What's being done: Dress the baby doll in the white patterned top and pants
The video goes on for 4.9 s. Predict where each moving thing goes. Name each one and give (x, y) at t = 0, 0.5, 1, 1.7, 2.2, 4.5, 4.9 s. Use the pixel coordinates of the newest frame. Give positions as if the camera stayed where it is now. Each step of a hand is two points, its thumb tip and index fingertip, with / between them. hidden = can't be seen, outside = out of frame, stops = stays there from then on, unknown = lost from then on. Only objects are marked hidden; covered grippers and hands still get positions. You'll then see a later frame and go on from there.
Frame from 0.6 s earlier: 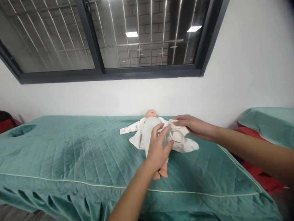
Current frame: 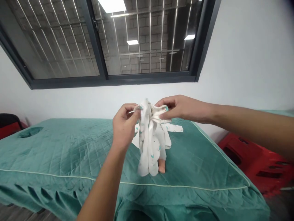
white patterned baby pants: (151, 136) (154, 153) (161, 151) (156, 153) (159, 152) (159, 157) (158, 154)
left hand: (140, 110)/(139, 109) (130, 113)/(132, 111) (153, 129)/(155, 128) (159, 141)/(157, 143) (160, 140)/(160, 137) (162, 143)/(162, 140) (153, 141)/(152, 140)
right hand: (160, 118)/(154, 114) (155, 112)/(159, 118) (152, 120)/(154, 126) (156, 128)/(155, 130) (157, 128)/(152, 126) (168, 149)/(167, 147) (169, 146)/(169, 143)

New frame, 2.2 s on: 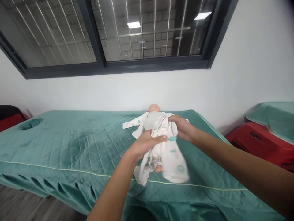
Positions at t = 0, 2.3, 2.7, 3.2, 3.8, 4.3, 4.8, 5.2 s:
left hand: (167, 136)/(166, 132) (168, 138)/(168, 135) (156, 136)/(155, 134) (151, 137)/(152, 136) (151, 139)/(150, 134) (157, 139)/(156, 135) (154, 131)/(155, 130) (157, 130)/(158, 134)
right hand: (163, 122)/(157, 120) (173, 144)/(171, 142) (174, 141)/(174, 138) (157, 141)/(157, 142) (158, 135)/(160, 137) (156, 133)/(157, 137) (160, 129)/(156, 132) (163, 143)/(157, 141)

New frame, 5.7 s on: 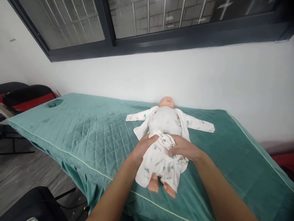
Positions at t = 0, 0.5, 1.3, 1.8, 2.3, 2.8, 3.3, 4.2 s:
white patterned baby pants: (162, 160) (166, 160) (161, 169) (159, 181) (159, 177) (159, 160) (162, 161) (161, 160)
left hand: (160, 136)/(163, 137) (169, 154)/(167, 148) (150, 179)/(151, 160) (143, 190)/(143, 187) (145, 177)/(146, 173) (145, 143)/(146, 141) (145, 145)/(145, 142) (139, 125)/(138, 125)
right hand: (166, 153)/(159, 144) (165, 139)/(161, 136) (158, 154)/(156, 155) (160, 161)/(160, 161) (160, 162)/(158, 160) (159, 148)/(156, 146) (168, 140)/(165, 142) (182, 134)/(184, 136)

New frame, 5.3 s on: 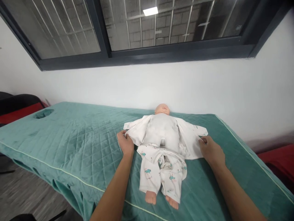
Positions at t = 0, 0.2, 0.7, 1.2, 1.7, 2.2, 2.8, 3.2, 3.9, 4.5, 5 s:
white patterned baby pants: (163, 170) (163, 170) (163, 170) (162, 170) (164, 159) (164, 161) (164, 162) (163, 161) stops
left hand: (126, 136)/(126, 132) (130, 135)/(130, 132) (144, 138)/(146, 143) (151, 152)/(150, 151) (151, 132)/(149, 134) (150, 137)/(151, 138) (150, 144)/(150, 141) (150, 140)/(150, 140) (158, 137)/(158, 137) (149, 133)/(150, 132) (155, 130)/(153, 132)
right hand: (201, 141)/(201, 140) (196, 141)/(195, 139) (180, 149)/(180, 154) (172, 160)/(173, 159) (178, 135)/(179, 138) (180, 142)/(179, 143) (181, 151)/(181, 148) (177, 144)/(175, 142) (176, 143)/(171, 134) (181, 137)/(180, 135) (174, 131)/(175, 133)

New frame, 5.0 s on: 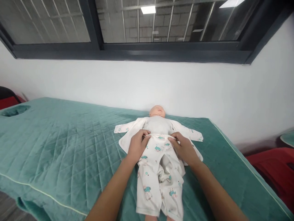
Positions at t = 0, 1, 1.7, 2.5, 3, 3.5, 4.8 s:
white patterned baby pants: (160, 170) (159, 165) (160, 163) (158, 164) (160, 164) (159, 165) (161, 158)
left hand: (149, 136)/(148, 138) (141, 139)/(144, 137) (149, 138)/(152, 131) (146, 137)/(149, 135) (148, 136)/(152, 135) (142, 133)/(146, 131) (152, 120)/(151, 122)
right hand: (170, 138)/(172, 140) (175, 144)/(174, 143) (172, 138)/(169, 136) (173, 139)/(170, 138) (172, 136)/(167, 131) (174, 135)/(171, 132) (165, 122)/(166, 124)

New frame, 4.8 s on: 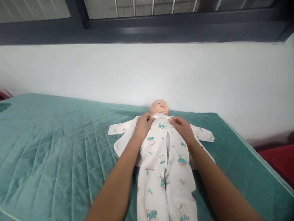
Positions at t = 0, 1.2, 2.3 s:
left hand: (153, 118)/(152, 121) (152, 125)/(154, 119) (143, 132)/(146, 128)
right hand: (169, 120)/(170, 123) (174, 125)/(170, 120) (178, 139)/(173, 135)

